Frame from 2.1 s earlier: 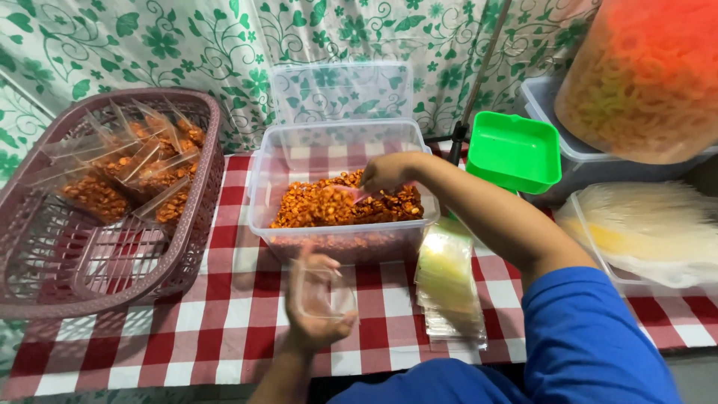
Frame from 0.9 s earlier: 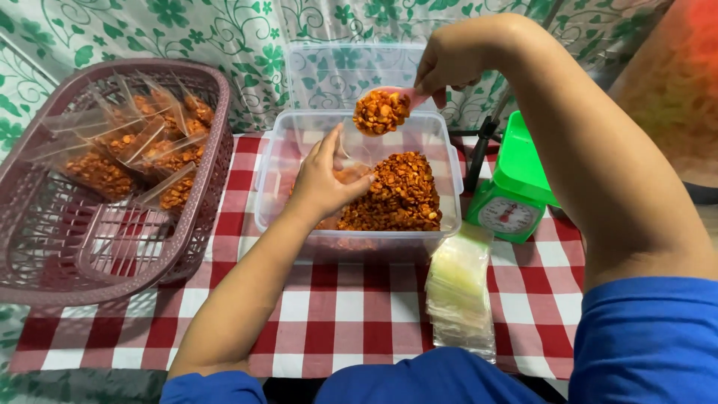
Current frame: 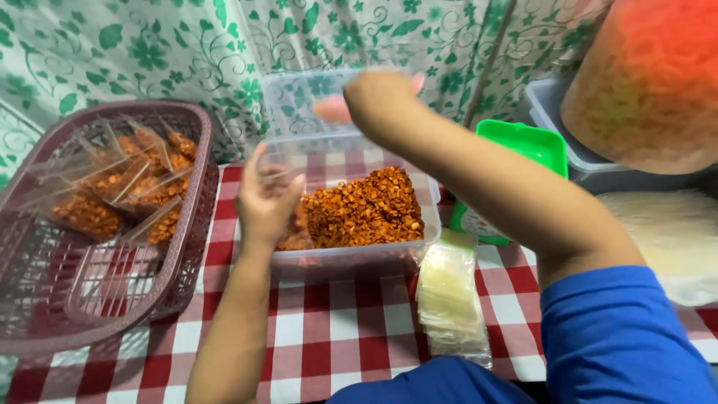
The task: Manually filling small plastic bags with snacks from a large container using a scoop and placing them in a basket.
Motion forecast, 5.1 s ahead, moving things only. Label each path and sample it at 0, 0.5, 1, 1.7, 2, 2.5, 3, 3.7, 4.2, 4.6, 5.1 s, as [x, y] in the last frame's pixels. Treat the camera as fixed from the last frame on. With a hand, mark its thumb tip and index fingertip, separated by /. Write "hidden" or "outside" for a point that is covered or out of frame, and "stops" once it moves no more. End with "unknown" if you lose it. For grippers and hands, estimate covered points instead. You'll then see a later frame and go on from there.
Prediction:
pink plastic scoop: [340, 108] [337, 167] [335, 218] [381, 145] [383, 127] [329, 134] [333, 177] [337, 214] [361, 177] [393, 123] [349, 135]
small clear zip bag: [286, 208] [272, 199] [273, 198] [302, 203] [322, 200] [319, 195] [278, 202] [278, 208] [284, 211] [314, 202] [326, 192]
left hand: [302, 176]/[267, 146] [305, 195]/[261, 165] [301, 197]/[257, 166] [325, 206]/[291, 162] [346, 202]/[314, 154] [344, 189]/[325, 169] [309, 200]/[259, 167] [301, 195]/[254, 166] [311, 199]/[266, 167] [340, 204]/[303, 160] [364, 198]/[329, 160]
right hand: [363, 109]/[373, 116] [340, 198]/[344, 202] [350, 201]/[345, 205] [403, 147]/[392, 148] [407, 121]/[395, 123] [341, 123]/[358, 128] [346, 179]/[347, 182] [347, 215]/[334, 211] [376, 177]/[370, 172] [419, 127]/[400, 124] [370, 128]/[370, 129]

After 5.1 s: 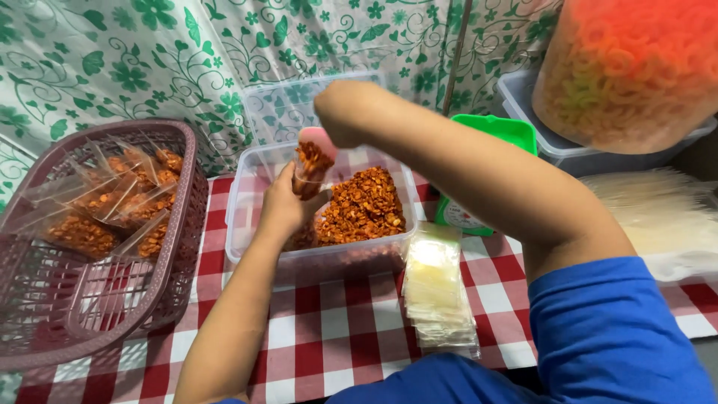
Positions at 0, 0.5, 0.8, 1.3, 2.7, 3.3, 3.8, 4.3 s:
pink plastic scoop: [321, 140] [315, 110] [347, 171] [327, 185] [314, 117] [343, 224] [350, 225] [358, 225]
small clear zip bag: [305, 196] [288, 193] [284, 198] [260, 201] [274, 200] [294, 267] [398, 247] [538, 105]
left hand: [341, 200]/[307, 166] [308, 181]/[264, 145] [288, 179]/[258, 146] [280, 191]/[229, 151] [299, 182]/[252, 148] [332, 293]/[280, 201] [447, 291]/[406, 199] [441, 277]/[419, 226]
right hand: [340, 132]/[341, 133] [349, 111]/[332, 111] [369, 162]/[365, 162] [341, 179]/[341, 180] [342, 122]/[324, 113] [334, 226]/[347, 202] [430, 322]/[398, 214] [504, 135]/[536, 85]

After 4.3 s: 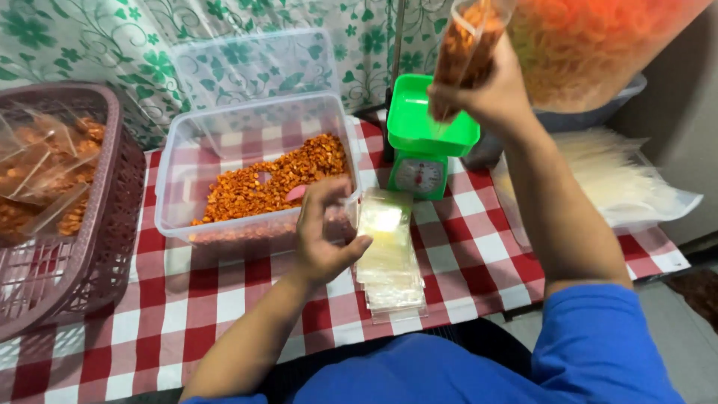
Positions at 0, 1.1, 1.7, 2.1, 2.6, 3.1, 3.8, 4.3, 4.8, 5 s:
small clear zip bag: [466, 56] [438, 87] [438, 87] [438, 87] [438, 82] [415, 121] [309, 272] [312, 269] [301, 273] [303, 283]
left hand: [367, 236]/[346, 185] [342, 278]/[343, 266] [341, 278]/[342, 266] [331, 278]/[331, 266] [304, 293]/[306, 280] [294, 291]/[295, 276] [308, 289]/[294, 252] [297, 292]/[285, 251] [295, 284]/[295, 259] [294, 277]/[294, 271]
right hand: [433, 90]/[463, 34] [421, 209]/[422, 207] [417, 217]/[418, 212] [437, 92]/[507, 38] [412, 79]/[468, 33] [396, 134]/[411, 80] [304, 295]/[287, 266] [307, 290]/[288, 259] [298, 294]/[293, 253] [299, 281]/[291, 270]

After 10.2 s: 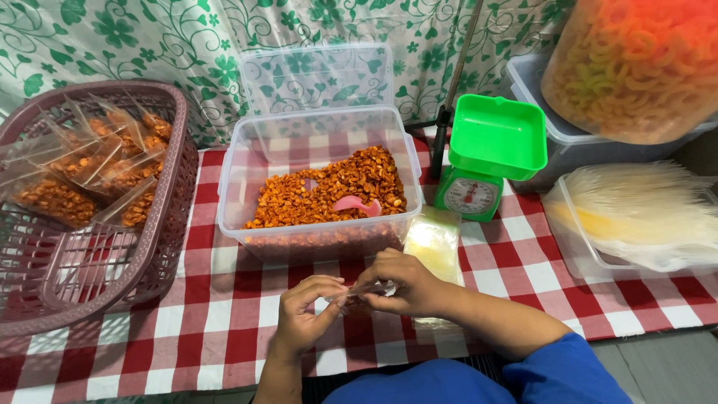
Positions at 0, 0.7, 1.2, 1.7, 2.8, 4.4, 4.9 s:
small clear zip bag: [356, 300] [358, 300] [361, 303] [359, 306] [348, 305] [2, 222] [94, 201]
left hand: [345, 298]/[346, 295] [336, 298]/[341, 294] [338, 300]/[340, 295] [333, 298]/[336, 294] [371, 317]/[357, 281] [249, 341]/[246, 335] [238, 312]/[238, 304]
right hand: [361, 300]/[356, 287] [371, 294]/[365, 287] [380, 294]/[377, 288] [388, 294]/[378, 287] [370, 291]/[372, 284] [118, 160]/[103, 140] [493, 246]/[485, 222]

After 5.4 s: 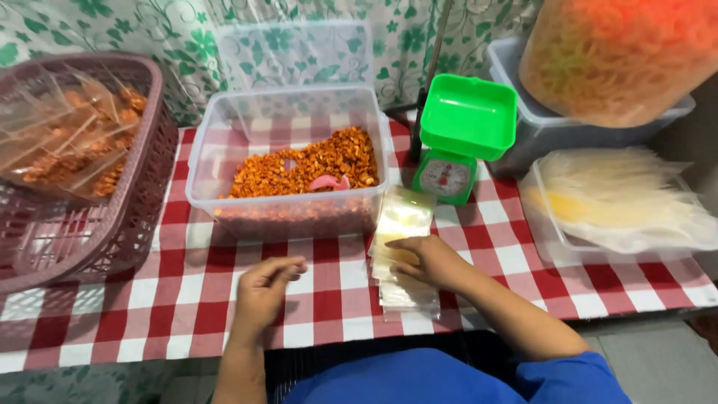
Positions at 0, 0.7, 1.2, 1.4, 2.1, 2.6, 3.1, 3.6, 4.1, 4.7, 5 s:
small clear zip bag: hidden [402, 251] [399, 250] [398, 252] [327, 258] [317, 244] [336, 262] [297, 253] [332, 259] [328, 253] [328, 251]
left hand: [295, 269]/[301, 261] [396, 296]/[384, 246] [396, 293]/[386, 250] [395, 293]/[386, 250] [415, 291]/[355, 251] [379, 253]/[361, 234] [377, 275]/[353, 232] [366, 258]/[367, 230] [337, 267]/[310, 235] [300, 275]/[276, 249] [293, 273]/[281, 248]
right hand: [392, 271]/[387, 246] [394, 266]/[388, 255] [393, 261]/[387, 253] [399, 263]/[389, 257] [380, 284]/[375, 271] [370, 246]/[370, 233] [384, 253]/[383, 230] [351, 268]/[349, 255] [369, 281]/[364, 249] stops

